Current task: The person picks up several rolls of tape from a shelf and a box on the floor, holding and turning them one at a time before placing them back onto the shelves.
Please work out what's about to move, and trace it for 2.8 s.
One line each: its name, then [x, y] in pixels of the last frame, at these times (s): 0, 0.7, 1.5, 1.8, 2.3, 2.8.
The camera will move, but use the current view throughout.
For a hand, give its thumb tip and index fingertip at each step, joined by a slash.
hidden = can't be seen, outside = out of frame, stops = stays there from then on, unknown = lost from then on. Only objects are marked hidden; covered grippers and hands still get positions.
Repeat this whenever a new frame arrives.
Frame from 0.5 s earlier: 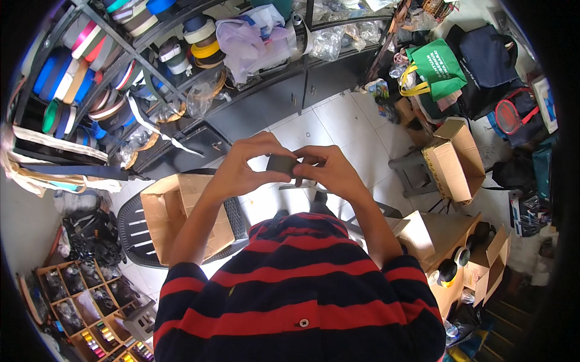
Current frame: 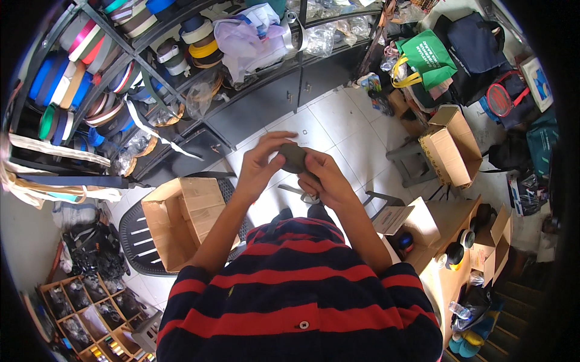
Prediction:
dark olive roll of webbing tape: [293, 157] [288, 154] [285, 166] [285, 167] [288, 164] [313, 159]
left hand: [290, 164]/[290, 138] [283, 162]/[288, 139] [281, 175]/[291, 158] [279, 174]/[290, 151] [290, 182]/[297, 155] [313, 176]/[323, 147]
right hand: [307, 155]/[289, 156] [299, 157]/[289, 151] [292, 167]/[285, 162] [296, 171]/[283, 166] [297, 167]/[292, 163] [320, 153]/[310, 150]

